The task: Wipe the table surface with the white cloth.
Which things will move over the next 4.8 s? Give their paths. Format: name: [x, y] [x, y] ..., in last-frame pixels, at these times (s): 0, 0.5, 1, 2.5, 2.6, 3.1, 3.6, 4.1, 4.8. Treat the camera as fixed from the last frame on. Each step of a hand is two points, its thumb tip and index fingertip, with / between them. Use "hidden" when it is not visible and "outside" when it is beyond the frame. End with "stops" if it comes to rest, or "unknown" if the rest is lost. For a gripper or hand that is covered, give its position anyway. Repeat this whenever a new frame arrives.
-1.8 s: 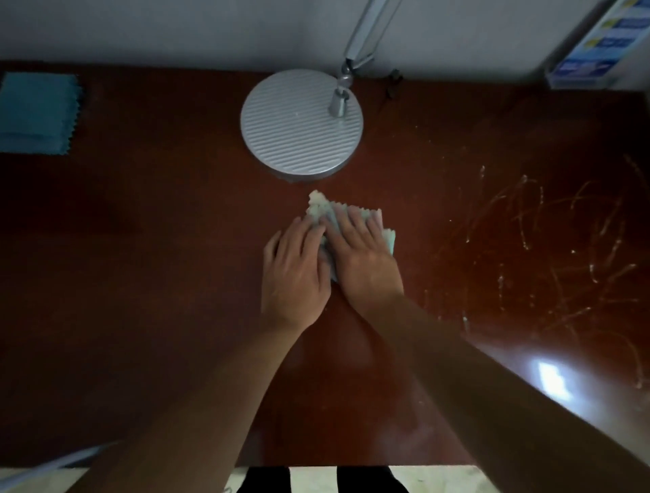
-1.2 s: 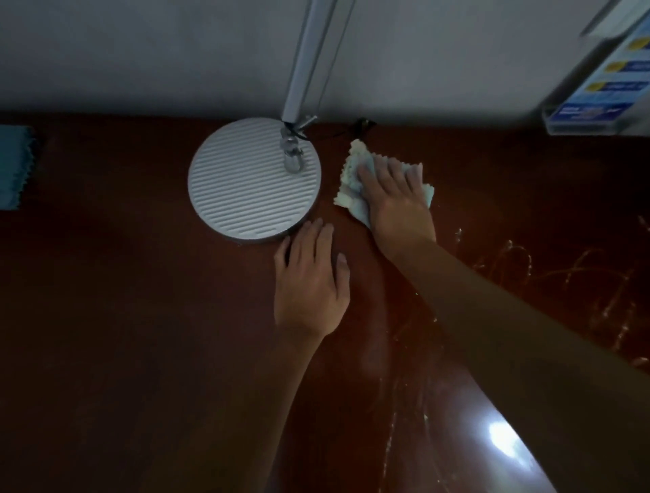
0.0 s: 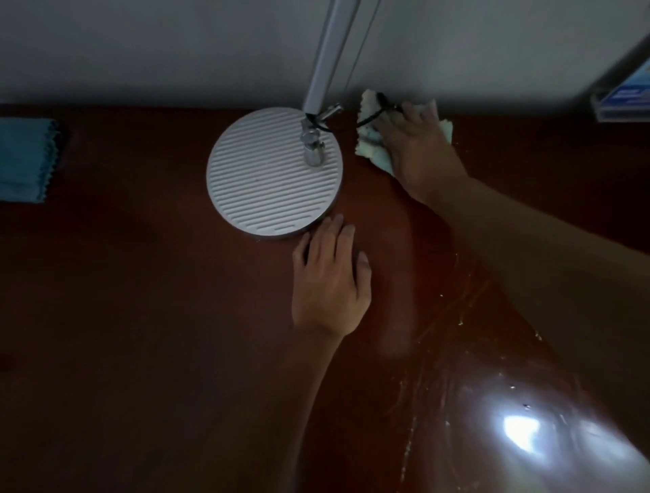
white cloth with zigzag edges: [402, 134] [433, 141] [457, 157] [444, 311] [452, 287] [452, 316] [467, 373] [454, 416] outside
left hand: [357, 253]/[346, 228] [358, 253]/[346, 227] [356, 254]/[344, 227] [362, 364]/[362, 324] [361, 364]/[363, 325] [360, 364]/[364, 327] [361, 366]/[366, 329] [361, 411]/[372, 373] [362, 415]/[371, 380]
right hand: [384, 144]/[380, 122] [416, 147]/[415, 120] [441, 168]/[436, 136] [431, 322]/[421, 282] [435, 293]/[431, 255] [436, 318]/[437, 282] [449, 374]/[453, 334] [436, 415]/[444, 376] outside/[385, 485]

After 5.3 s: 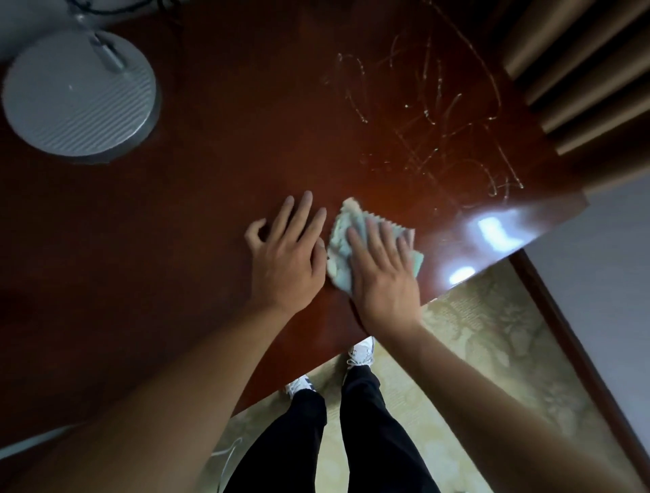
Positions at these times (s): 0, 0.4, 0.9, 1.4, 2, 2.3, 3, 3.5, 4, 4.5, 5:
white cloth with zigzag edges: [372, 252] [477, 201] [482, 186] [484, 184] [438, 222] [449, 177] [399, 189] [405, 175] [405, 170] [447, 131] [465, 101]
left hand: [316, 238]/[319, 209] [392, 226]/[393, 196] [390, 221]/[392, 194] [398, 223]/[392, 197] [390, 225]/[390, 199] [364, 190]/[361, 164] [352, 165]/[345, 140] [352, 167]/[346, 140] [349, 167]/[344, 141] [403, 168]/[407, 139] [399, 169]/[403, 145]
right hand: [353, 259]/[354, 227] [465, 202]/[476, 179] [470, 192]/[481, 168] [469, 189]/[487, 159] [421, 231]/[427, 198] [439, 185]/[442, 157] [388, 199]/[379, 167] [396, 186]/[390, 150] [390, 181]/[389, 148] [433, 145]/[433, 113] [453, 112]/[451, 85]

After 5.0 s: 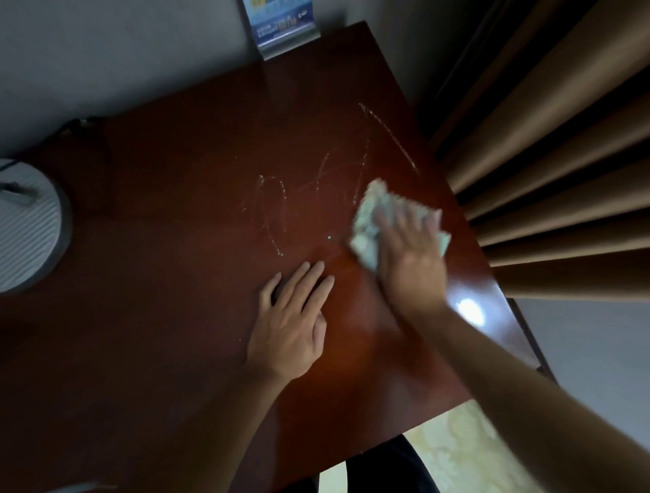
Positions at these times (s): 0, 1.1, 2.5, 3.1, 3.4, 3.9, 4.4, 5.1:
white cloth with zigzag edges: [398, 230] [279, 182] [227, 149] [259, 219] [241, 401] [261, 382] [365, 314] [273, 390]
left hand: [315, 306]/[325, 275] [212, 216]/[196, 193] [211, 216]/[194, 195] [197, 217]/[198, 195] [200, 298]/[208, 274] [229, 307]/[236, 286] [291, 284]/[289, 266] [219, 361]/[222, 335]
right hand: [383, 241]/[384, 210] [268, 191]/[255, 160] [218, 167]/[213, 137] [244, 238]/[235, 201] [238, 419]/[210, 383] [241, 394]/[238, 354] [350, 323]/[358, 289] [257, 412]/[240, 371]

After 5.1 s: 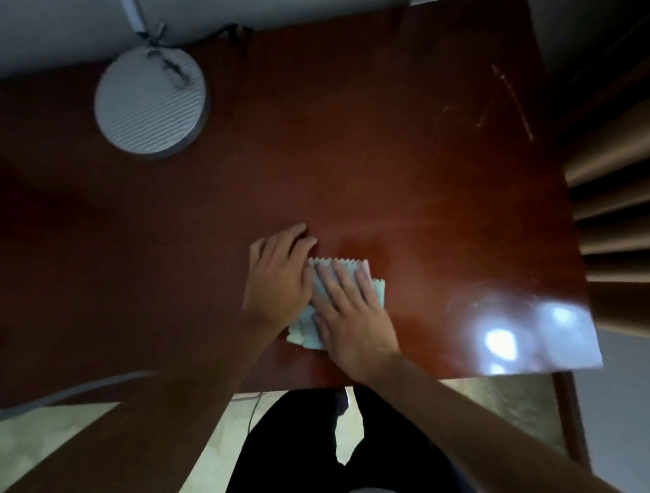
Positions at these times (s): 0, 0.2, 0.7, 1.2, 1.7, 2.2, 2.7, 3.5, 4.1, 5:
white cloth with zigzag edges: [336, 303] [349, 228] [300, 304] [317, 267] [493, 118] [479, 118] [474, 116] [501, 40] [461, 66] [378, 73]
left hand: [302, 260]/[308, 241] [268, 287]/[277, 271] [235, 331]/[247, 320] [278, 272]/[288, 264] [398, 154]/[401, 134] [415, 140]/[406, 115] [415, 140]/[405, 115] [416, 137]/[408, 110] [419, 141]/[409, 112] [420, 146]/[410, 122]
right hand: [319, 315]/[312, 278] [334, 239]/[333, 208] [287, 318]/[277, 285] [298, 281]/[296, 244] [479, 127]/[490, 99] [466, 127]/[469, 103] [459, 132]/[460, 101] [485, 48]/[489, 22] [447, 72]/[444, 51] [370, 83]/[353, 61]

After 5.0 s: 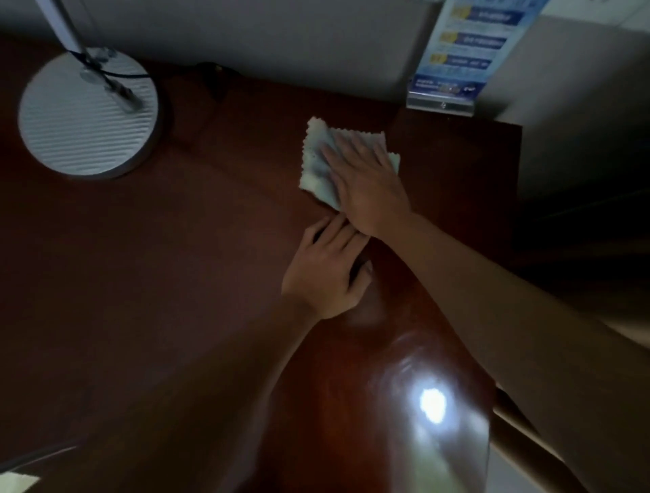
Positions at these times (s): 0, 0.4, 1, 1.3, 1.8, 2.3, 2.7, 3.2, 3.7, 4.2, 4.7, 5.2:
white cloth with zigzag edges: [347, 166] [416, 279] [328, 424] [132, 407] [134, 340] [411, 212] [343, 259] [423, 440] [276, 343] [96, 338] outside outside
left hand: [365, 261]/[365, 229] [348, 315]/[358, 284] [132, 446]/[152, 413] outside [80, 406]/[107, 373] [284, 306]/[296, 270] [229, 321]/[245, 293] [268, 403]/[290, 360] [174, 375]/[191, 333] outside outside outside
right hand: [335, 175]/[326, 144] [397, 291]/[401, 256] [300, 429]/[336, 388] [107, 420]/[127, 373] [115, 358]/[113, 314] [396, 217]/[412, 184] [325, 270]/[332, 236] [403, 451]/[414, 409] [253, 358]/[265, 315] [72, 355]/[89, 309] outside outside

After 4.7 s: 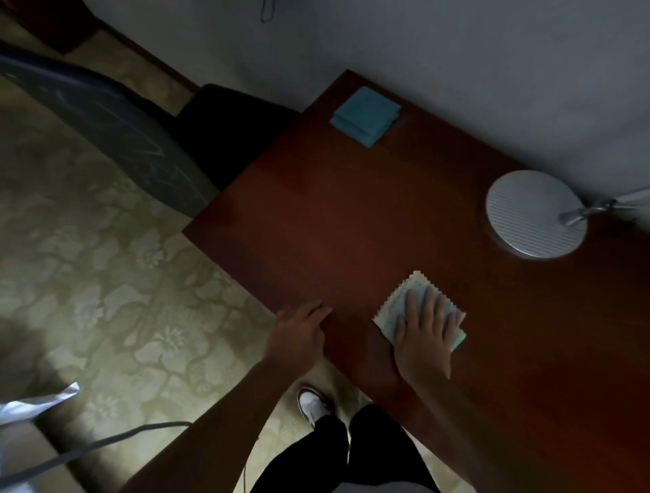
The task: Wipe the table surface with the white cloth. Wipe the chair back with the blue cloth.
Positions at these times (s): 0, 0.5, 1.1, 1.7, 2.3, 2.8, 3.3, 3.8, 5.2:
white cloth with zigzag edges: [419, 315] [326, 243] [298, 267] [298, 289] [393, 183] [401, 163] stops
blue cloth with zigzag edges: [366, 116] [366, 116] [366, 116] [366, 116] [366, 116] [366, 120] [299, 128] [12, 149] outside
left hand: [317, 329]/[328, 309] [284, 272]/[293, 261] [266, 265]/[271, 254] [249, 267]/[265, 259] [326, 175]/[333, 162] [347, 124]/[337, 124] [297, 116]/[292, 117] outside outside
right hand: [404, 320]/[415, 296] [309, 249]/[315, 228] [277, 277]/[280, 250] [277, 290]/[292, 268] [381, 180]/[392, 163] [379, 142]/[375, 138] [306, 119]/[290, 119] [15, 137]/outside outside

